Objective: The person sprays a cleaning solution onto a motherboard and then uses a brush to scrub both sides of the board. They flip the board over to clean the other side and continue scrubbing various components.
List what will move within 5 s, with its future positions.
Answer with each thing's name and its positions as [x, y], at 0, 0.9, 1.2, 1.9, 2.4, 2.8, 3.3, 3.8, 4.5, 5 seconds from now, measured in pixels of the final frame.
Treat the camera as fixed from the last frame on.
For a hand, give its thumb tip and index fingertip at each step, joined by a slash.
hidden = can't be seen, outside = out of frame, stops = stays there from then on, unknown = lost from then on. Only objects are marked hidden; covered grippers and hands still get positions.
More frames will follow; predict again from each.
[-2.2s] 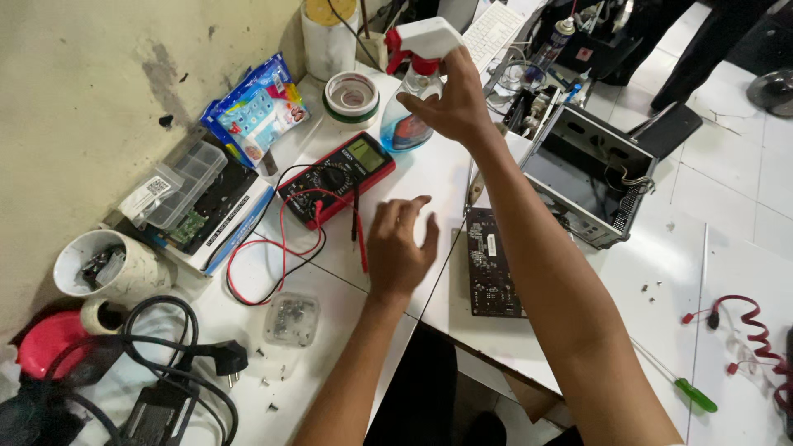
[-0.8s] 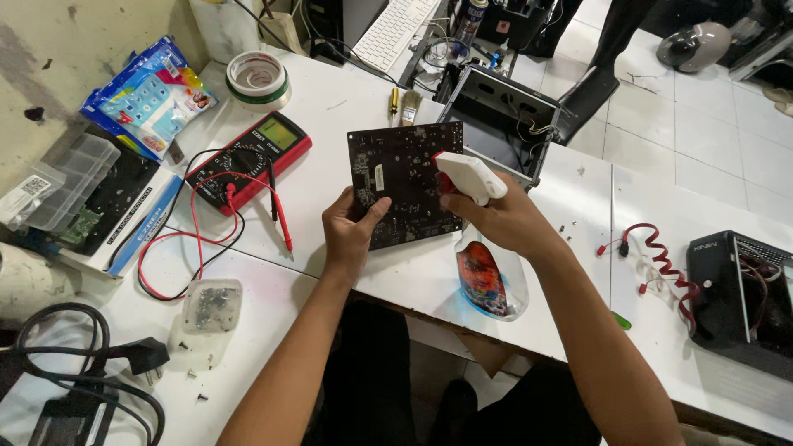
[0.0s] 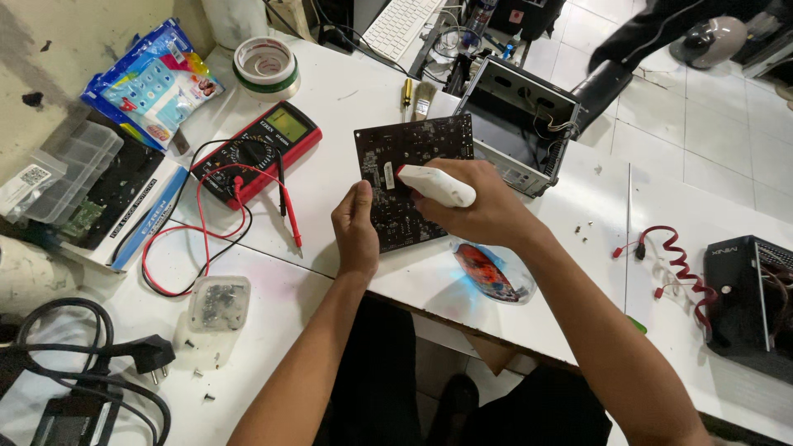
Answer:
spray bottle with blue liquid: [477, 248] [522, 246] [528, 233] [524, 257] [557, 278] [540, 241] [541, 237] [509, 259] [500, 253] [499, 260]
dark motherboard: [415, 181] [416, 180] [420, 182] [410, 162] [410, 153] [406, 151] [398, 143] [406, 159] [407, 163] [402, 159]
left hand: [360, 185]/[381, 201] [357, 182]/[370, 202] [357, 182]/[372, 203] [346, 174]/[361, 190] [342, 165]/[359, 177] [338, 166]/[341, 198] [328, 161]/[330, 196] [339, 163]/[354, 192] [341, 167]/[358, 193] [337, 165]/[357, 182]
right hand: [418, 200]/[408, 192] [487, 175]/[486, 181] [507, 158]/[506, 158] [507, 200]/[504, 180] [504, 194]/[510, 197] [539, 190]/[555, 157] [538, 165]/[576, 149] [481, 171]/[483, 177] [479, 166]/[477, 178] [469, 182]/[471, 184]

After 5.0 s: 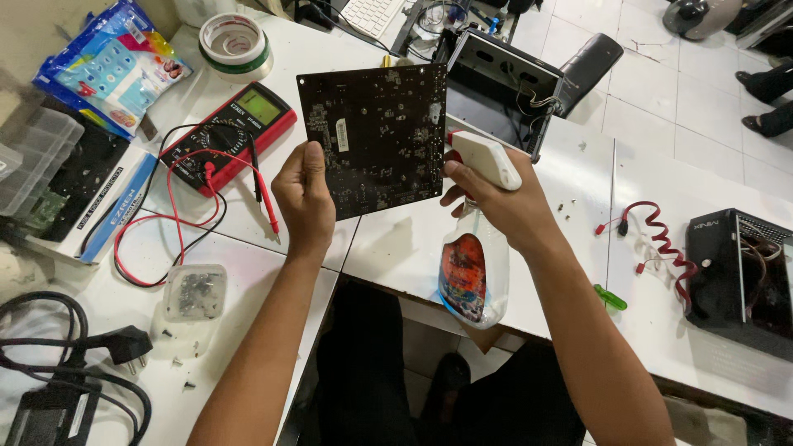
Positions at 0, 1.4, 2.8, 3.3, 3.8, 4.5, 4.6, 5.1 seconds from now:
spray bottle with blue liquid: [477, 242] [401, 216] [474, 159] [477, 161] [477, 161] [477, 161] [477, 161] [415, 26]
dark motherboard: [374, 140] [376, 157] [310, 136] [302, 131] [298, 131] [296, 129] [309, 136] [339, 211]
wooden-handled paintbrush: [403, 78] [403, 78] [403, 78] [397, 88] [391, 107] [545, 225] [526, 183] [448, 43]
left hand: [311, 148]/[332, 166] [322, 158]/[345, 169] [248, 141]/[258, 142] [240, 139]/[252, 138] [234, 136]/[247, 135] [228, 127]/[243, 128] [238, 132]/[248, 134] [280, 199]/[284, 203]
right hand: [443, 162]/[446, 164] [341, 116]/[349, 139] [453, 163]/[519, 108] [398, 161]/[399, 119] [378, 160]/[378, 153] [484, 215]/[537, 201] [449, 200]/[529, 155] [387, 64]/[418, 53]

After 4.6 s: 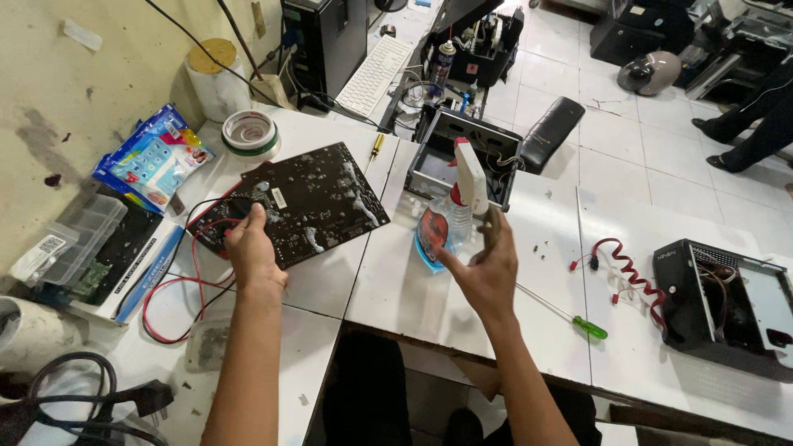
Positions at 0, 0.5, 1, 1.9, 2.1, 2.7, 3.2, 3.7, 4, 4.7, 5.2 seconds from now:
spray bottle with blue liquid: [451, 217] [394, 118] [314, 130] [307, 143] stops
dark motherboard: [313, 203] [340, 265] [349, 268] [382, 267] [404, 250] [401, 260] stops
wooden-handled paintbrush: [491, 229] [419, 129] [322, 137] [492, 214] [513, 221] [500, 238] [504, 233] [501, 240] [499, 249] [493, 257] [495, 239]
left hand: [255, 205]/[262, 205] [289, 258]/[292, 262] [300, 260]/[305, 257] [335, 255]/[343, 253] [356, 235]/[362, 233] [365, 233]/[374, 237] [359, 235]/[369, 244] [357, 235]/[367, 246] stops
right hand: [433, 248]/[495, 207] [375, 146]/[398, 136] [306, 158]/[333, 148] [483, 186]/[463, 207] [504, 203]/[485, 217] [480, 225]/[473, 242] [483, 220]/[478, 232] [477, 231]/[473, 241] [475, 248]/[470, 261] [471, 253]/[468, 269] [477, 226]/[464, 234]

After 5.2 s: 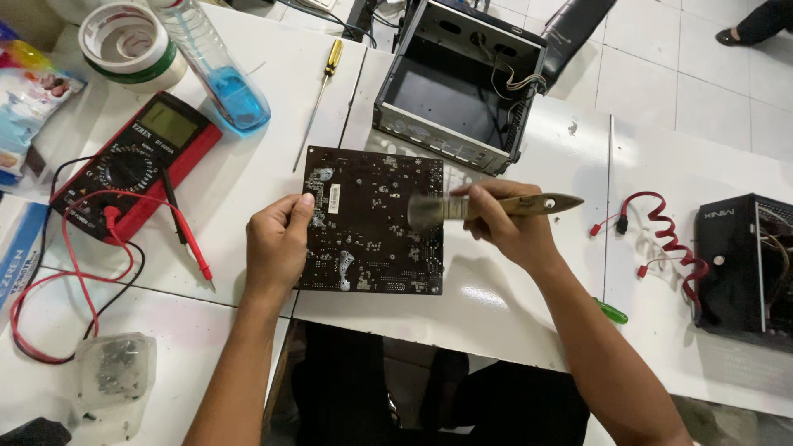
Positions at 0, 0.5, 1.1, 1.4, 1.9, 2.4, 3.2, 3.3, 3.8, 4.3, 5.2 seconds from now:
wooden-handled paintbrush: [493, 207] [504, 200] [499, 206] [508, 214] [516, 198] [503, 219] [476, 236] [471, 184] [467, 278] [449, 248] [421, 199]
right hand: [468, 188]/[449, 198] [479, 183]/[462, 196] [473, 185]/[460, 206] [472, 200]/[466, 226] [485, 168]/[475, 189] [462, 206]/[461, 235] [437, 239]/[468, 249] [432, 180]/[454, 194] [419, 281]/[448, 290] [413, 256]/[435, 265] [384, 194]/[394, 193]

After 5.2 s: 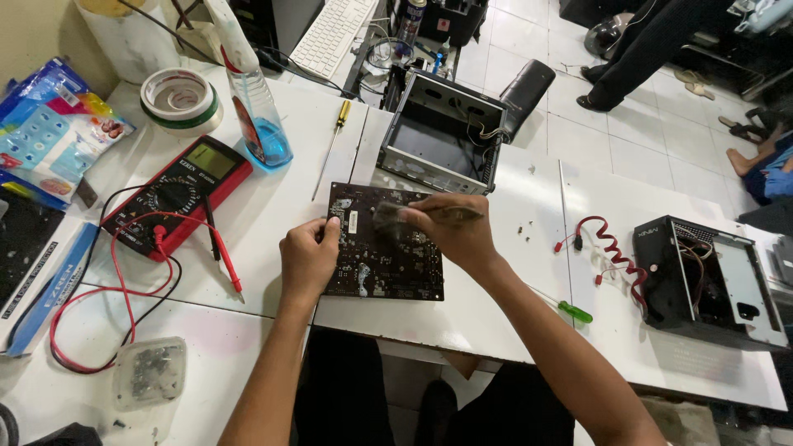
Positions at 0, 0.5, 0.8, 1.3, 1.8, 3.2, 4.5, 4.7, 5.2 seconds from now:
wooden-handled paintbrush: [428, 214] [408, 213] [409, 272] [395, 186] [380, 170] [460, 191] [415, 218] [396, 261] [446, 257]
left hand: [330, 219]/[339, 231] [332, 219]/[339, 230] [333, 219]/[343, 231] [330, 224]/[339, 243] [332, 224]/[333, 249] [336, 221]/[343, 244] [333, 221]/[340, 244] [328, 220]/[338, 244] [335, 222]/[344, 231]
right hand: [398, 211]/[405, 211] [380, 210]/[388, 209] [376, 283]/[387, 282] [362, 186]/[377, 188] [348, 164]/[363, 169] [439, 190]/[452, 199] [384, 216]/[397, 219] [363, 271]/[373, 272] [420, 259]/[428, 272]

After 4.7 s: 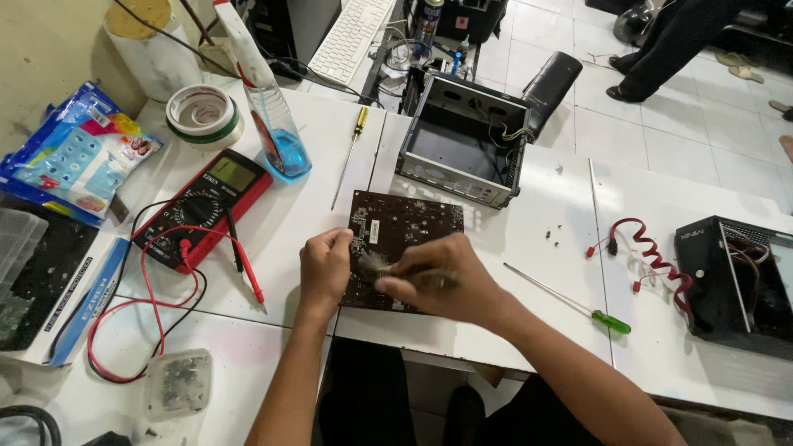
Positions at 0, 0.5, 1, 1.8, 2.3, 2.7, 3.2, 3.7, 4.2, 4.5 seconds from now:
wooden-handled paintbrush: [411, 275] [464, 270] [449, 267] [448, 288] [492, 297] [505, 227] [437, 286] [448, 268] [437, 241] [397, 201]
left hand: [344, 230]/[355, 255] [352, 233]/[361, 240] [352, 233]/[358, 239] [350, 232]/[356, 239] [350, 231]/[356, 235] [348, 230]/[355, 237] [352, 232]/[359, 240] [353, 232]/[362, 242] [346, 230]/[358, 252] [345, 234]/[358, 241]
right hand: [377, 286]/[389, 287] [437, 272]/[446, 285] [424, 263]/[435, 277] [413, 282]/[435, 305] [474, 291]/[496, 311] [476, 211]/[484, 238] [406, 287]/[415, 304] [426, 260]/[441, 281] [411, 234]/[422, 253] [384, 193]/[390, 197]

